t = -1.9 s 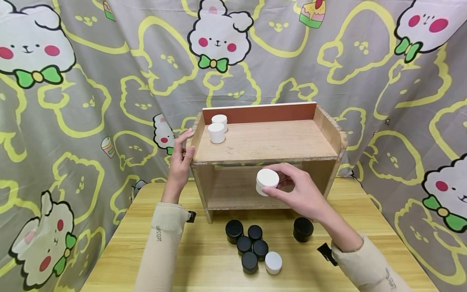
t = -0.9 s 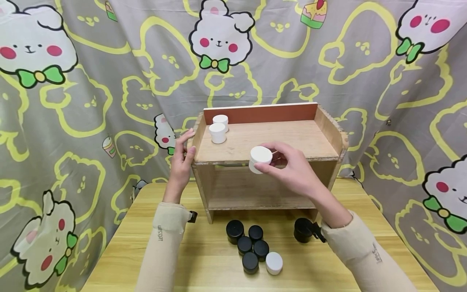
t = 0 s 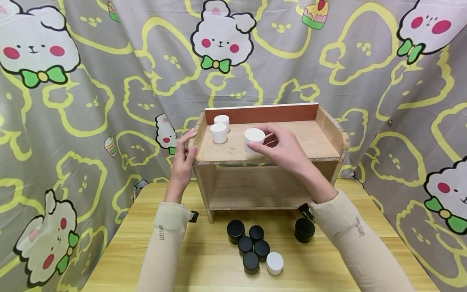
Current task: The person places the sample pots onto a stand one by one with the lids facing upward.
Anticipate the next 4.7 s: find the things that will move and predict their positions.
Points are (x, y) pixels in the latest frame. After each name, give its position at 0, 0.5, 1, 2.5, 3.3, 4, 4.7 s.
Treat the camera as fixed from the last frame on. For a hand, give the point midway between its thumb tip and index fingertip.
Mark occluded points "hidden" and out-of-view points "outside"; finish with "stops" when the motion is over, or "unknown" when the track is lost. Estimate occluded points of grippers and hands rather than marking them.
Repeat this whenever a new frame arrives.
white sample pot: (254, 140) (246, 130) (242, 123) (240, 121) stops
right hand: (251, 139) (243, 128) (239, 121) stops

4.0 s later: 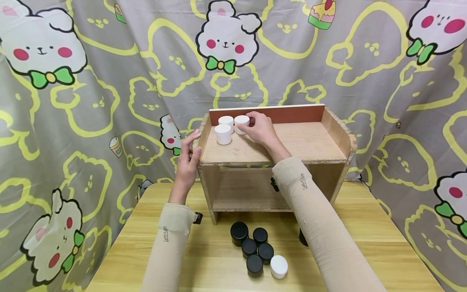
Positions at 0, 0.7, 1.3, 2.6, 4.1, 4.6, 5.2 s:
right hand: (242, 121) (242, 121) (242, 121) (249, 131) (281, 231) (281, 250) (278, 261)

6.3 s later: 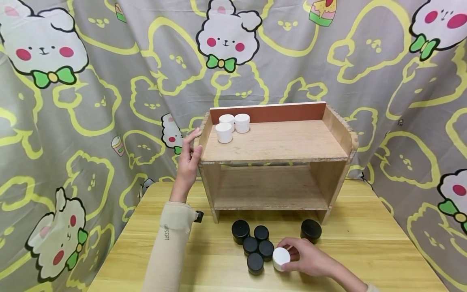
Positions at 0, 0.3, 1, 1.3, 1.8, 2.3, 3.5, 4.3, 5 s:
white sample pot: (281, 259) (282, 256) (281, 242) (280, 235) (279, 224) (277, 216) (279, 182) (269, 145) (248, 130)
right hand: (279, 263) (279, 260) (280, 246) (278, 238) (277, 225) (276, 217) (278, 181) (268, 142) (247, 125)

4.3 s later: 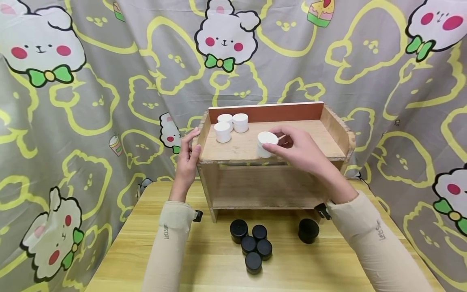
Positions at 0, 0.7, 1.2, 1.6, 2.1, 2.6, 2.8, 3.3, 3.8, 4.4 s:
white sample pot: (267, 144) (246, 129) (241, 128) (242, 127) (241, 130) stops
right hand: (266, 141) (245, 125) (240, 124) (242, 124) (241, 126) (240, 127) (240, 127) (240, 127) (240, 127) (245, 126)

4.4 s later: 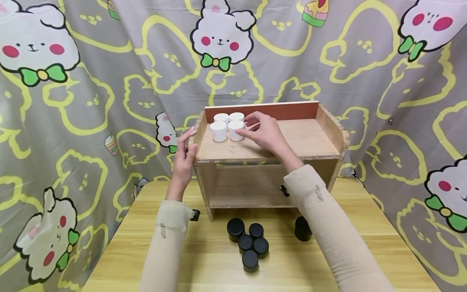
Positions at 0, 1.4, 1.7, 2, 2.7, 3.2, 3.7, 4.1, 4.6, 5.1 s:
black sample pot: (260, 247) (260, 247) (260, 247) (260, 247) (260, 247) (262, 247) (262, 245) (262, 243) (263, 237) (262, 232)
right hand: (242, 126) (266, 206) (265, 219) (264, 228) (262, 245) (261, 250) (260, 248) (260, 245) (261, 240) (260, 234)

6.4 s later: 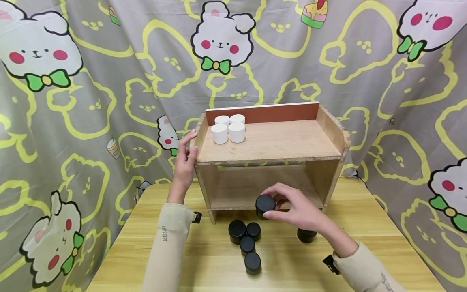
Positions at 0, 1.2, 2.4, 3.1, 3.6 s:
black sample pot: (265, 207) (263, 168) (256, 128) (252, 117) (254, 118)
right hand: (263, 207) (260, 167) (254, 123) (251, 111) (253, 112)

